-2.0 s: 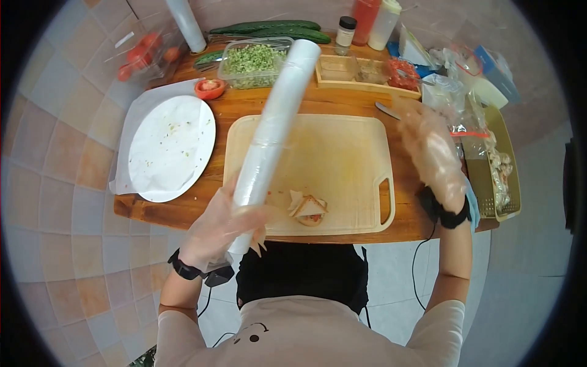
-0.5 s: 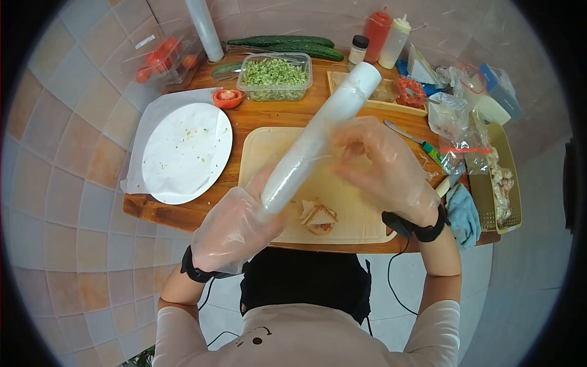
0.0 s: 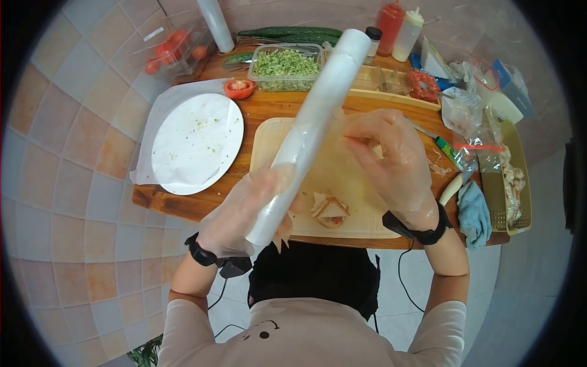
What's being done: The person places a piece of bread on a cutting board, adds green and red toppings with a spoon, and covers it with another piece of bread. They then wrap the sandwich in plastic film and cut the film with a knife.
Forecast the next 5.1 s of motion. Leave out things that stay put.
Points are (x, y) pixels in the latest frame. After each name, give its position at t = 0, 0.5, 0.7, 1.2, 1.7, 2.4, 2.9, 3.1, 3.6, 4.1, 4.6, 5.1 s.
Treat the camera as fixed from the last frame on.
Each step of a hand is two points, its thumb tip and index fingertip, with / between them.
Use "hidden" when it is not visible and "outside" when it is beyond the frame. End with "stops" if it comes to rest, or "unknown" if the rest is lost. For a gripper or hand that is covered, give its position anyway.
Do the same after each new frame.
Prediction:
roll of plastic wrap: (306, 136) (307, 145) (320, 134) (309, 122) (331, 131) (310, 89) (310, 89) (311, 95) (310, 96) (316, 103) (312, 114) (307, 113)
left hand: (279, 174)/(296, 173) (251, 161)/(309, 174) (271, 180)/(302, 183) (269, 223)/(294, 188) (294, 225)/(303, 192) (294, 194)/(264, 135) (286, 191)/(260, 139) (297, 195)/(267, 137) (286, 193)/(255, 135) (298, 196)/(271, 140) (296, 204)/(284, 153) (291, 197)/(264, 147)
right hand: (347, 144)/(352, 133) (317, 132)/(303, 134) (309, 131)/(310, 114) (339, 112)/(320, 125) (331, 148)/(314, 118) (312, 148)/(321, 135) (314, 151)/(319, 140) (315, 157)/(320, 141) (315, 149)/(321, 139) (323, 141)/(332, 134) (323, 133)/(332, 132) (318, 150)/(322, 145)

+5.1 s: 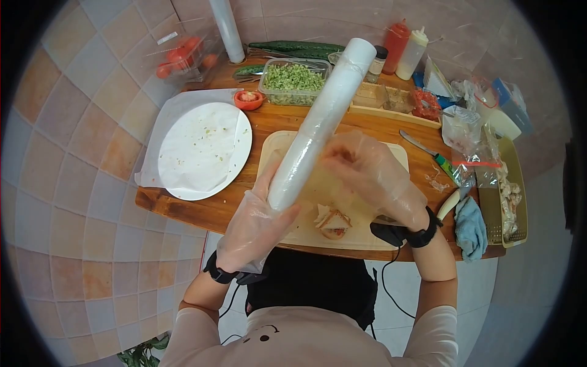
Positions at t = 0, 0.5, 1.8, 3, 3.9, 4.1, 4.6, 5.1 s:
roll of plastic wrap: (317, 128) (281, 124) (337, 135) (310, 124) (281, 129) (275, 130) (298, 139) (314, 150)
left hand: (298, 208)/(274, 158) (262, 185)/(277, 175) (322, 210)/(316, 172) (304, 225)/(308, 191) (256, 210)/(295, 186) (237, 205)/(288, 190) (255, 211)/(288, 221) (272, 229)/(300, 218)
right hand: (327, 164)/(330, 159) (328, 161)/(328, 160) (348, 167)/(349, 164) (326, 164)/(327, 164) (371, 131)/(369, 142) (437, 139)/(438, 149) (402, 131)/(410, 114) (362, 121)/(366, 124)

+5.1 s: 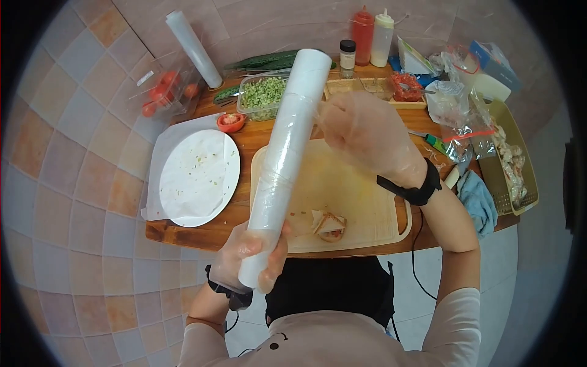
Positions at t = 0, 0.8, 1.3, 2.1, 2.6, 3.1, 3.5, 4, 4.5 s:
roll of plastic wrap: (283, 162) (288, 162) (282, 170) (274, 172) (279, 168) (264, 161) (275, 164) (279, 165) (260, 150)
left hand: (256, 243)/(287, 228) (281, 249)/(279, 226) (258, 253)/(285, 238) (237, 229)/(279, 236) (275, 247)/(284, 231) (268, 246)/(274, 227) (275, 249)/(279, 231) (280, 248)/(282, 233) (267, 224)/(247, 178)
right hand: (325, 124)/(331, 126) (325, 131)/(331, 117) (327, 133)/(326, 126) (289, 129)/(289, 153) (298, 131)/(309, 156) (310, 121)/(311, 142) (308, 125)/(305, 137) (304, 121)/(301, 127) (287, 111)/(291, 120)

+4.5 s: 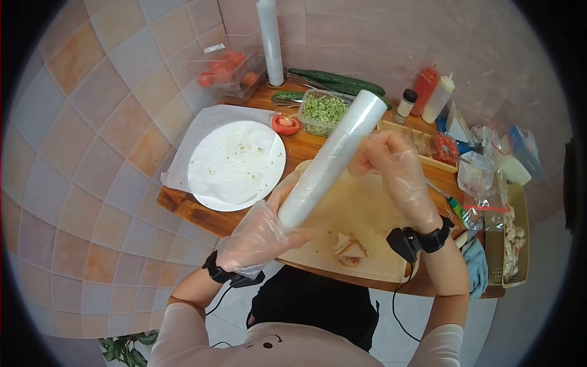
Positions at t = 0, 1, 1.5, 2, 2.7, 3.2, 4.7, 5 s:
roll of plastic wrap: (327, 165) (312, 182) (317, 186) (277, 166) (350, 175) (384, 189) stops
left hand: (307, 233)/(300, 185) (302, 242)/(307, 218) (307, 244)/(310, 218) (260, 217)/(289, 197) (318, 231)/(315, 196) (332, 219)/(338, 183) (350, 229)/(336, 207) (343, 232)/(332, 215)
right hand: (367, 141)/(365, 149) (365, 146)/(368, 151) (360, 187)/(358, 182) (384, 162)/(387, 162) (470, 201)/(469, 194) (414, 186)/(399, 175) (387, 207)/(394, 196) (387, 208)/(395, 199)

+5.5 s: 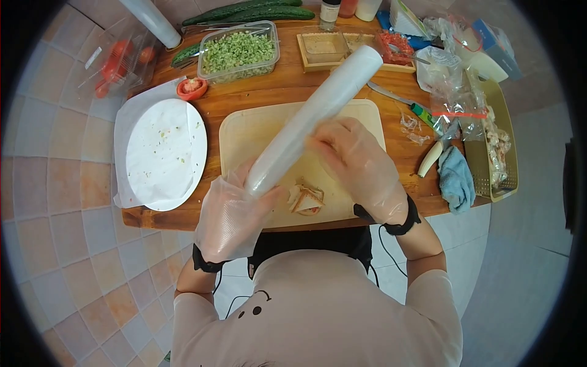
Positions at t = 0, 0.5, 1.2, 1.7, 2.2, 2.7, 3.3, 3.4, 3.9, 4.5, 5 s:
roll of plastic wrap: (311, 122) (311, 136) (303, 107) (300, 124) (243, 122) (259, 127) (289, 152) (291, 153) (279, 143) (270, 128) (282, 121)
left hand: (276, 193)/(261, 168) (269, 196)/(275, 193) (273, 191)/(272, 183) (254, 184)/(273, 194) (189, 177)/(226, 170) (210, 164)/(242, 170) (239, 181)/(267, 174) (263, 192)/(275, 170) (266, 192)/(274, 174) (259, 204)/(270, 185) (263, 207)/(267, 169)
right hand: (315, 151)/(322, 138) (329, 160)/(330, 148) (309, 148)/(317, 138) (340, 122)/(345, 118) (412, 102)/(414, 107) (394, 113)/(398, 89) (311, 126)/(321, 132) (309, 132)/(319, 134) (296, 129)/(309, 133) (304, 130)/(317, 119) (293, 158)/(308, 152)

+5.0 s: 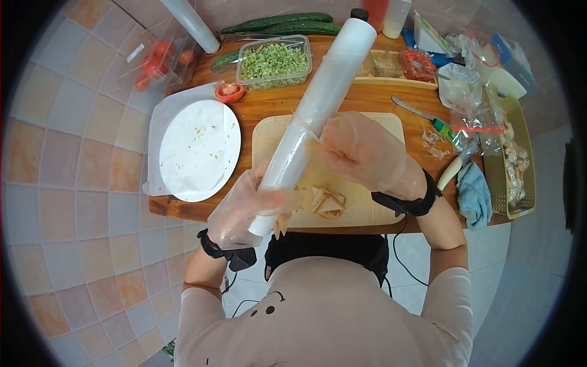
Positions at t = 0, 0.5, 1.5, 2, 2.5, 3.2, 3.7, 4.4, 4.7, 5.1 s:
roll of plastic wrap: (311, 123) (302, 116) (303, 112) (314, 108) (312, 121) (288, 110) (290, 122) (280, 124) (267, 118) (275, 112)
left hand: (288, 195)/(295, 167) (290, 194)/(290, 158) (292, 189)/(283, 140) (293, 185)/(288, 146) (275, 191)/(299, 182) (293, 185)/(283, 145) (281, 189)/(291, 162) (234, 198)/(289, 168) (237, 191)/(288, 162) (293, 185)/(288, 161)
right hand: (318, 155)/(332, 151) (312, 147)/(316, 128) (315, 136)/(322, 118) (315, 146)/(320, 141) (328, 116)/(328, 133) (298, 128)/(302, 113) (314, 126)/(307, 113) (337, 105)/(329, 98) (301, 139)/(306, 118) (302, 120)/(308, 123)

